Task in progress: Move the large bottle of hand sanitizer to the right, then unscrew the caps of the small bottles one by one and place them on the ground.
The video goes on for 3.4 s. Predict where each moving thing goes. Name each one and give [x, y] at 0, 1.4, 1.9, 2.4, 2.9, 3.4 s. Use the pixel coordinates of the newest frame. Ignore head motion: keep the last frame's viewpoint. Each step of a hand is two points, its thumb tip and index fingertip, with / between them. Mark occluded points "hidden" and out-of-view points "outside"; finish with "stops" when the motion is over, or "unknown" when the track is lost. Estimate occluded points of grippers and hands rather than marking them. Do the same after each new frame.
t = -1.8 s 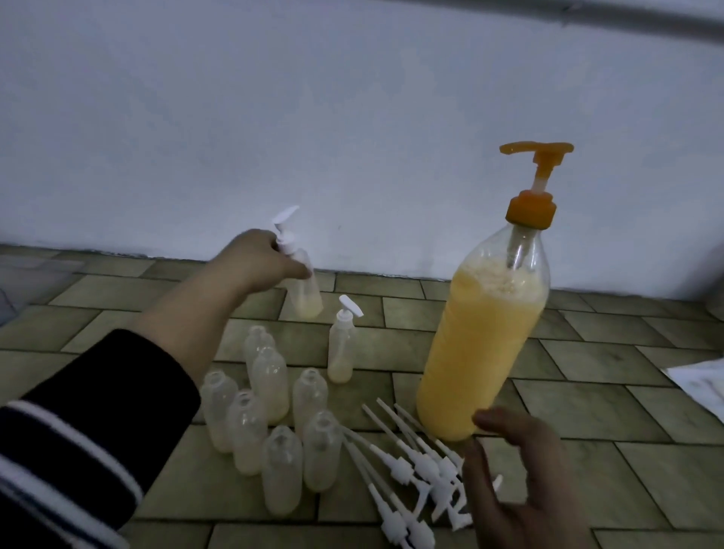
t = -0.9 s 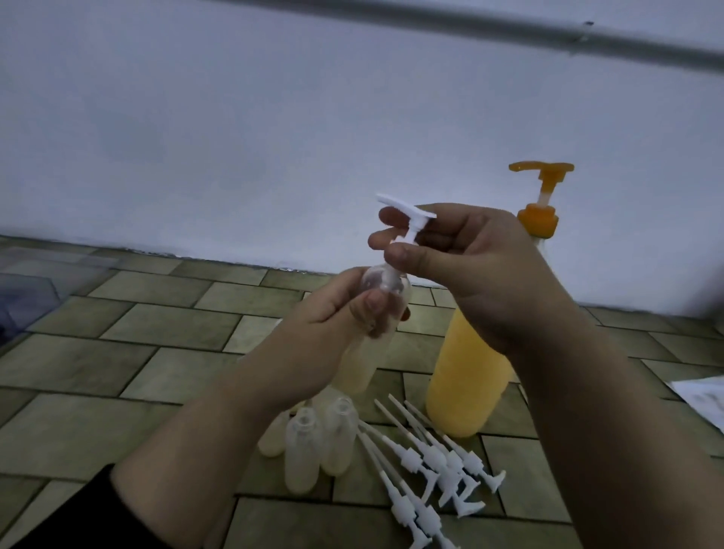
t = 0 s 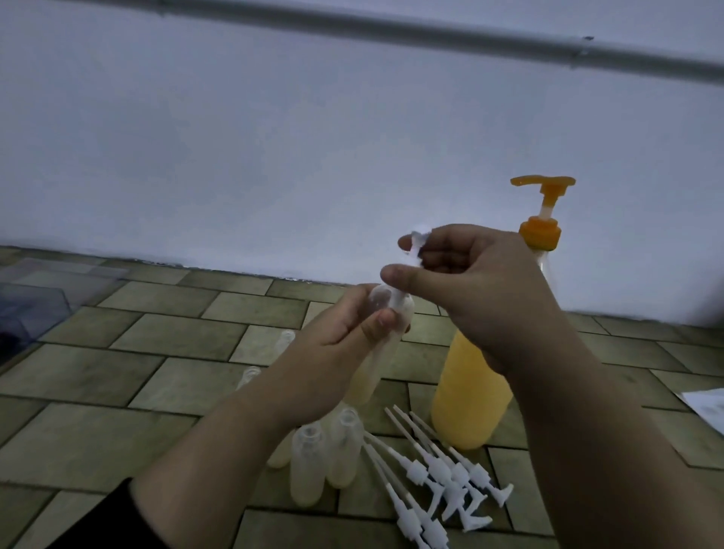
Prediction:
small clear plastic bottle: [373, 349] hidden hidden [327, 358] stops
small clear plastic bottle: [363, 358] [363, 358] [362, 360] [375, 286] [392, 313] [380, 338]
white pump cap: [367, 321] [367, 321] [368, 321] [358, 239] [444, 260] [432, 253]

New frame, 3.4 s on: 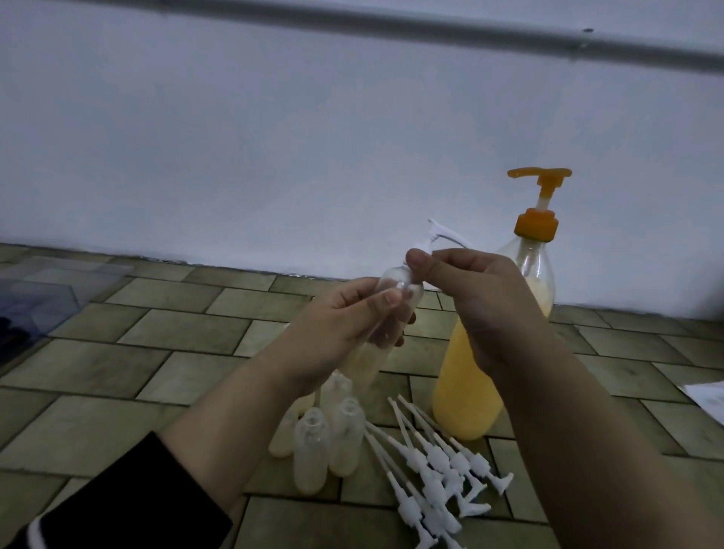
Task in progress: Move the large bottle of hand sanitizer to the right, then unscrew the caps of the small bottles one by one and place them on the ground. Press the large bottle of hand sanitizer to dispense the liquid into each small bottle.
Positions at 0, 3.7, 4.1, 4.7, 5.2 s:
small clear plastic bottle: [379, 328] [374, 364] stops
small clear plastic bottle: [311, 453] [290, 382] [431, 226] [484, 214] [475, 227]
left hand: [400, 297]/[416, 305] [333, 411]/[291, 357] [450, 238]/[428, 203] [501, 225]/[482, 190] [488, 239]/[471, 197]
right hand: [408, 252]/[403, 266] [555, 366]/[539, 318] [547, 151]/[520, 139] [549, 169]/[520, 154] [550, 184]/[512, 181]

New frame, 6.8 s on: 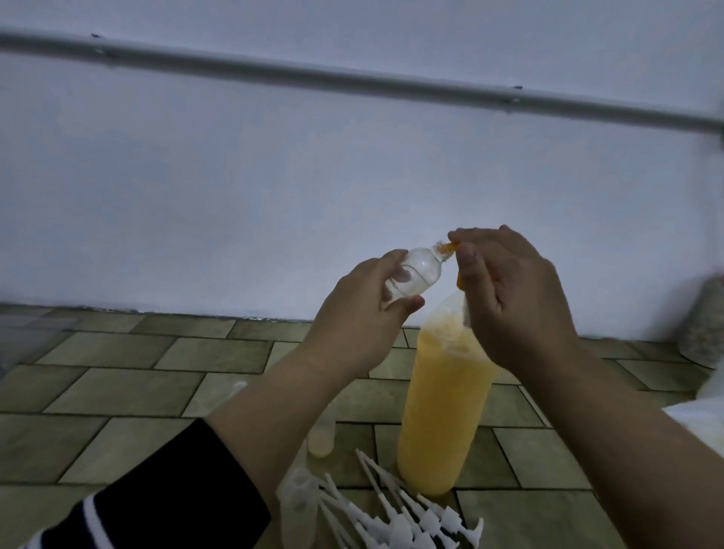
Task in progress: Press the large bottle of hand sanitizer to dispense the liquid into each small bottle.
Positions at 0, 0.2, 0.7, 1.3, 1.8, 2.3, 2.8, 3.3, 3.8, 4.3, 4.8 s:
small clear plastic bottle: [411, 276] [419, 263] [417, 260] [415, 269] [414, 270] [416, 268] [417, 267] [415, 260] [419, 257] [416, 254] [300, 325]
left hand: [421, 290]/[413, 246] [430, 279]/[420, 233] [427, 274]/[416, 227] [424, 285]/[416, 239] [423, 286]/[415, 240] [422, 285]/[418, 242] [423, 284]/[418, 241] [422, 277]/[415, 236] [423, 276]/[419, 233] [420, 274]/[412, 232] [333, 332]/[315, 287]
right hand: [469, 238]/[446, 232] [489, 219]/[457, 218] [488, 219]/[455, 218] [479, 237]/[455, 231] [474, 236]/[449, 234] [479, 236]/[453, 232] [477, 235]/[453, 230] [478, 222]/[450, 225] [484, 222]/[452, 225] [472, 225]/[447, 224] [481, 225]/[466, 216]

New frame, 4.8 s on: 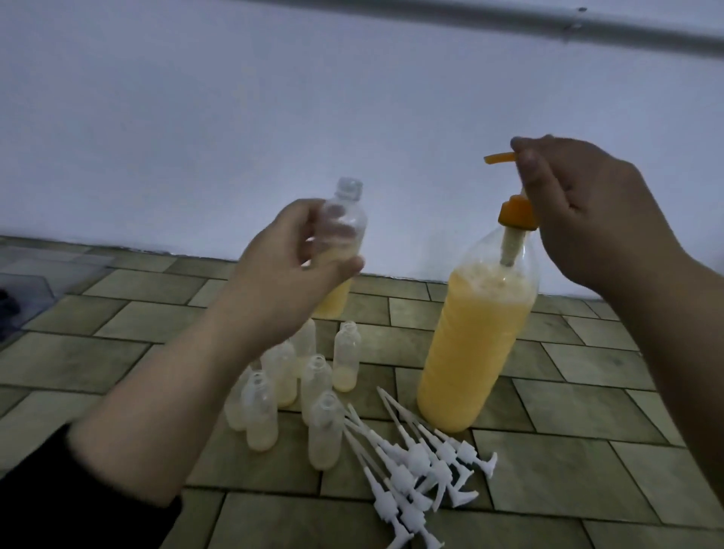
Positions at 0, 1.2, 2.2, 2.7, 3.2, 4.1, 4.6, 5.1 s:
small clear plastic bottle: [336, 249] [285, 433] stops
small clear plastic bottle: [260, 412] [260, 412] [246, 415] [267, 335] [297, 224] [452, 183] [456, 194] [457, 192]
left hand: [369, 258]/[350, 214] [256, 448]/[246, 414] [261, 428]/[246, 401] unknown
right hand: [534, 147]/[515, 145] [530, 152]/[509, 142] [536, 149]/[509, 145] [531, 153]/[509, 143] [533, 150]/[509, 135] [542, 144]/[505, 139] [523, 169]/[491, 172] [531, 159]/[493, 179]

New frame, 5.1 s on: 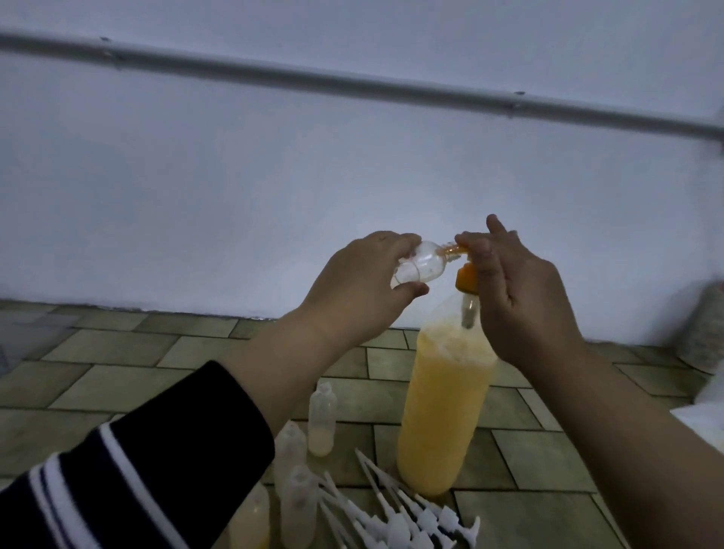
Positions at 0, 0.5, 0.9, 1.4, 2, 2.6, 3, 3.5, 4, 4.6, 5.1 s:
small clear plastic bottle: [417, 264] [418, 258] [418, 267] [421, 260] [428, 265] [420, 268] [421, 272] [422, 261] [423, 256] [257, 354] [178, 496]
left hand: [431, 281]/[424, 236] [432, 279]/[423, 230] [432, 287]/[426, 241] [437, 276]/[427, 230] [440, 283]/[434, 232] [434, 286]/[427, 241] [438, 289]/[430, 240] [436, 279]/[429, 231] [436, 275]/[430, 228] [293, 356]/[274, 297] [208, 524]/[191, 463]
right hand: [479, 239]/[450, 250] [480, 232]/[450, 239] [478, 242]/[451, 246] [479, 238]/[459, 227] [497, 239]/[461, 235] [489, 242]/[453, 246] [485, 252]/[457, 249] [487, 234]/[457, 237] [487, 233]/[460, 233] [487, 221]/[463, 216] [494, 224]/[461, 230]

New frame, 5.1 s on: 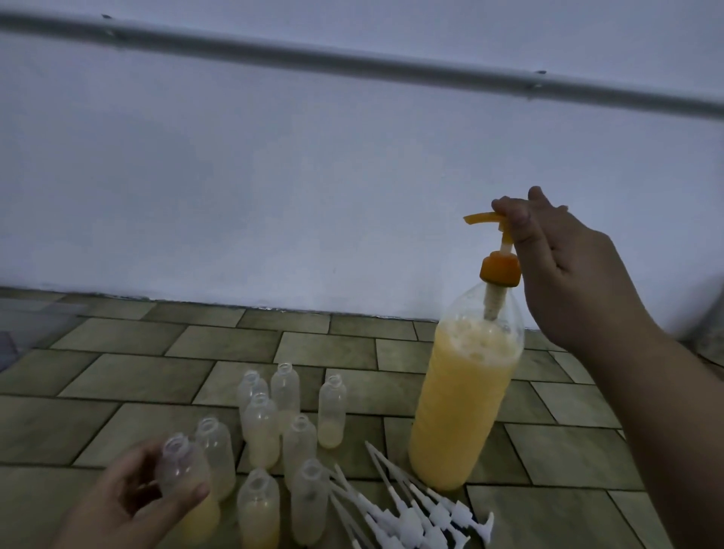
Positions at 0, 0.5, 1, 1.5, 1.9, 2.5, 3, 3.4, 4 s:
small clear plastic bottle: [188, 489] [215, 506] [218, 495] [218, 495] [218, 495] hidden hidden hidden hidden
small clear plastic bottle: [216, 457] [216, 457] [212, 448] [173, 407] [379, 243] [428, 241] [431, 250] [438, 251] [435, 245]
left hand: [218, 517]/[201, 454] [233, 544]/[224, 463] [207, 496]/[214, 427] [173, 429]/[171, 404] [392, 264]/[388, 217] [445, 257]/[429, 211] [446, 269]/[443, 216] [452, 267]/[447, 216] [450, 264]/[444, 208]
right hand: [523, 208]/[483, 215] [524, 207]/[489, 198] [523, 206]/[488, 197] [515, 215]/[489, 196] [516, 211]/[483, 193] [506, 210]/[473, 196] [503, 228]/[470, 221] [495, 239]/[481, 218] [495, 231]/[475, 212]

